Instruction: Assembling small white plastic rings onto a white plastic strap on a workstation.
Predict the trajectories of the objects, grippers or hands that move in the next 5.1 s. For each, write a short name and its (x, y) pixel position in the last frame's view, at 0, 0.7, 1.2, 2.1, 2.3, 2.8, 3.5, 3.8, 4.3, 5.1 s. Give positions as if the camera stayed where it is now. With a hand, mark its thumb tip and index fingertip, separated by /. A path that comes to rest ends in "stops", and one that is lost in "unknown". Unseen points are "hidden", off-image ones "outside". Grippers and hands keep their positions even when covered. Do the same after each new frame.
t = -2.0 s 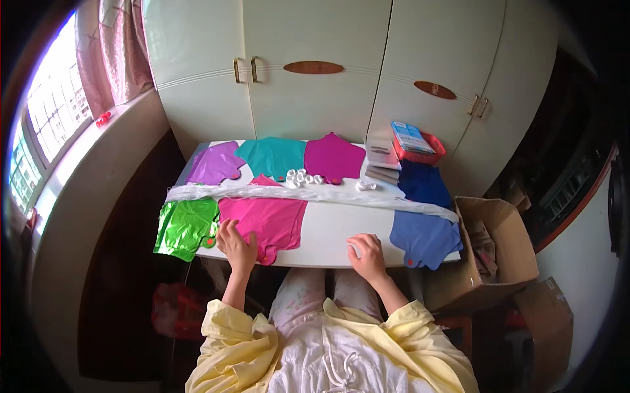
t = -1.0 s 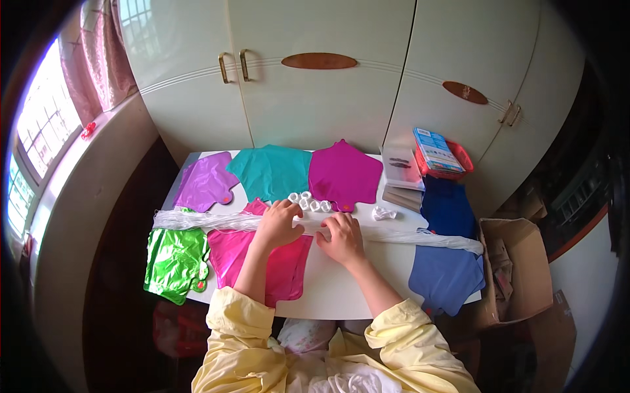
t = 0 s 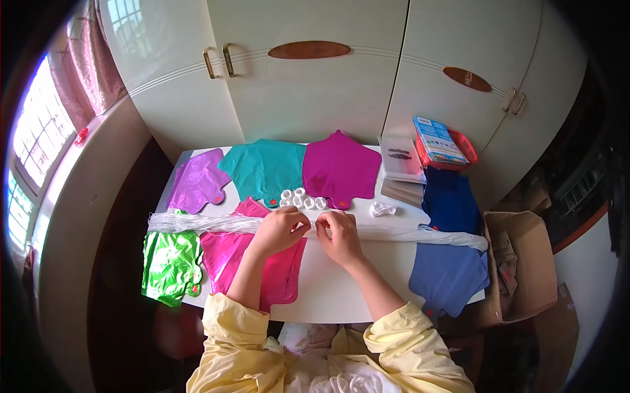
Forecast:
white ribbon strand: (312, 224) (318, 231) (308, 223) (297, 218) (295, 190) (296, 191) (281, 200) (278, 210) (281, 210) (299, 216)
left hand: (304, 228)/(305, 224) (318, 229)/(325, 227) (298, 209)/(303, 216) (281, 199)/(277, 215) (271, 191)/(281, 177) (280, 191)/(294, 197) (278, 195)/(277, 189) (266, 197)/(271, 214) (266, 200)/(274, 214) (296, 211)/(301, 217)
right hand: (318, 225)/(322, 222) (317, 242)/(310, 211) (310, 237)/(308, 229) (327, 223)/(333, 226) (328, 222)/(333, 226) (327, 222)/(333, 227) (327, 224)/(328, 224) (328, 217)/(330, 217) (325, 221)/(327, 222) (330, 217)/(329, 218)

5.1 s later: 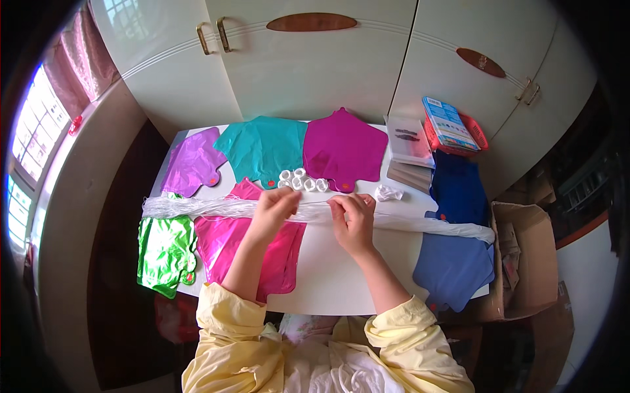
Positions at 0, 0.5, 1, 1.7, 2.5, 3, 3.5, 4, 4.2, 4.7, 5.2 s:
white ribbon strand: (298, 201) (290, 203) (299, 193) (317, 211) (319, 213) (306, 210) (315, 183) (316, 190) (319, 213) (313, 188) (319, 191)
left hand: (295, 195)/(301, 202) (285, 187)/(293, 198) (289, 188)/(297, 199) (310, 205)/(314, 212) (315, 206)/(317, 216) (301, 202)/(313, 204) (305, 196)/(317, 189) (312, 199)/(316, 195) (311, 211)/(321, 212) (306, 198)/(315, 196) (310, 200)/(320, 195)
right hand: (332, 202)/(332, 203) (328, 205)/(328, 206) (324, 208)/(324, 208) (327, 206)/(327, 207) (328, 207)/(328, 208) (326, 208)/(326, 209) (321, 215)/(322, 215) (323, 212)/(323, 211) (327, 207)/(327, 206) (320, 212)/(321, 214) (319, 215)/(320, 213)

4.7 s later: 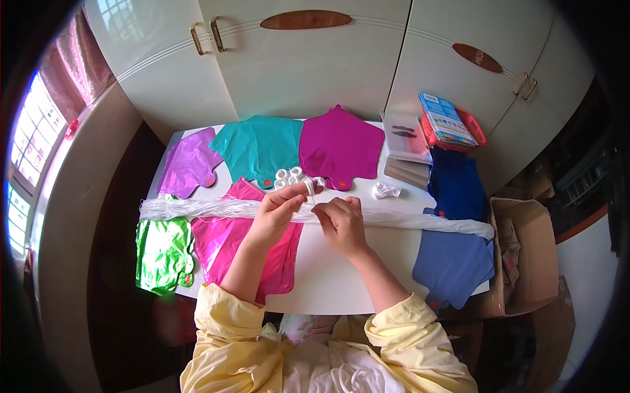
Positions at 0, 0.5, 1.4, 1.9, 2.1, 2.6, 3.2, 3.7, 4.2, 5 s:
white ribbon strand: (309, 187) (315, 189) (321, 209) (320, 193) (321, 200) (314, 209) stops
left hand: (303, 197)/(312, 194) (307, 198)/(317, 193) (319, 213)/(323, 212) (313, 206)/(320, 193) (316, 212)/(320, 202) (314, 214)/(318, 211) (305, 213)/(308, 212) (307, 216)/(311, 216) (307, 214)/(310, 214) (306, 217)/(306, 204)
right hand: (318, 210)/(319, 212) (316, 213)/(317, 211) (323, 204)/(328, 205) (321, 206)/(324, 206) (322, 206)/(329, 206) (320, 209)/(316, 205) (316, 214)/(311, 208) (314, 215)/(314, 211) (313, 217)/(306, 206) (315, 214)/(314, 212)

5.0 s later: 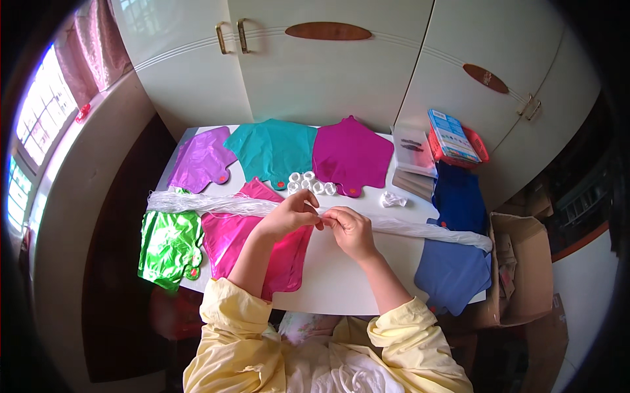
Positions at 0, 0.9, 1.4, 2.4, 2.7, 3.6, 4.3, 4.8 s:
white ribbon strand: (321, 213) (314, 196) (307, 197) stops
left hand: (318, 219)/(318, 207) (294, 187)/(294, 183) (298, 198)/(299, 197) (297, 207)/(301, 205) (305, 211)/(310, 206) (282, 185)/(288, 182) (295, 187)/(291, 202) (312, 196)/(303, 209)
right hand: (327, 217)/(326, 214) (317, 191)/(321, 192) (315, 192)/(320, 193) (314, 211)/(316, 209) (318, 207)/(321, 206) (325, 207)/(323, 214) (328, 203)/(332, 206) (325, 212)/(326, 211)

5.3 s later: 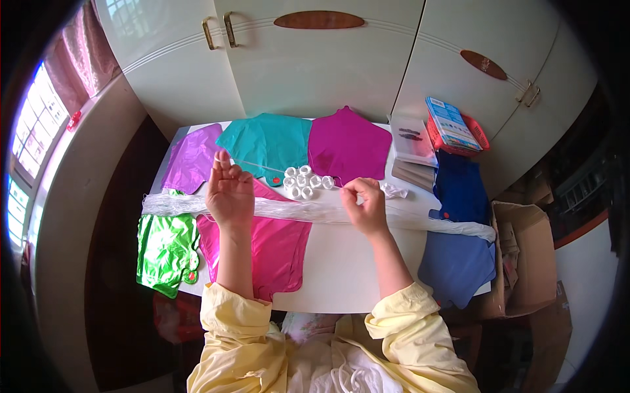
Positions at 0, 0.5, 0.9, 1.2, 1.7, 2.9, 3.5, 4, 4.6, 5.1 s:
white ribbon strand: (266, 168) (329, 183) (281, 164) (311, 185) (275, 186) (320, 182) (317, 176) (310, 218) (329, 195) (326, 199)
left hand: (212, 168)/(217, 155) (270, 172)/(265, 192) (254, 165)/(248, 142) (269, 170)/(263, 186) (248, 166)/(249, 197) (310, 194)/(308, 171) (310, 198)/(316, 175) (307, 203)/(307, 223) (315, 207)/(328, 196) (307, 201)/(321, 198)
right hand: (343, 190)/(347, 197) (409, 170)/(403, 184) (354, 184)/(354, 192) (358, 178)/(365, 187) (351, 184)/(359, 188) (359, 226)/(364, 229) (359, 236)/(360, 236) (354, 227)/(356, 227) (349, 233)/(353, 233) (347, 234)/(350, 233)

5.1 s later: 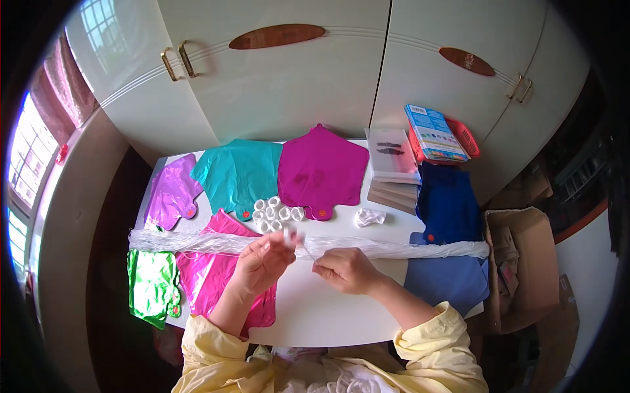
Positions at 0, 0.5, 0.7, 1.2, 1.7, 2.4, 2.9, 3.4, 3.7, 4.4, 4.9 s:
white ribbon strand: (289, 237) (300, 243) (310, 268) (309, 268) (306, 261) (318, 263) (317, 267) (316, 270) (316, 261) (314, 249) (315, 258)
left hand: (268, 242)/(282, 238) (285, 257)/(301, 249) (304, 264)/(310, 260) (303, 268)/(312, 270) (298, 267)/(310, 262) (308, 267)/(316, 262) (310, 268)/(317, 265) (308, 269)/(318, 272) (303, 259)/(312, 258) (305, 260)/(314, 253) (305, 263)/(313, 259)
right hand: (316, 271)/(320, 269) (319, 266)/(320, 266) (321, 267)/(323, 268) (323, 264)/(326, 264) (320, 262)/(324, 261) (324, 259)/(328, 260) (324, 261)/(328, 259) (324, 258)/(327, 254) (321, 263)/(325, 260) (319, 270)/(320, 267) (321, 265)/(322, 261)

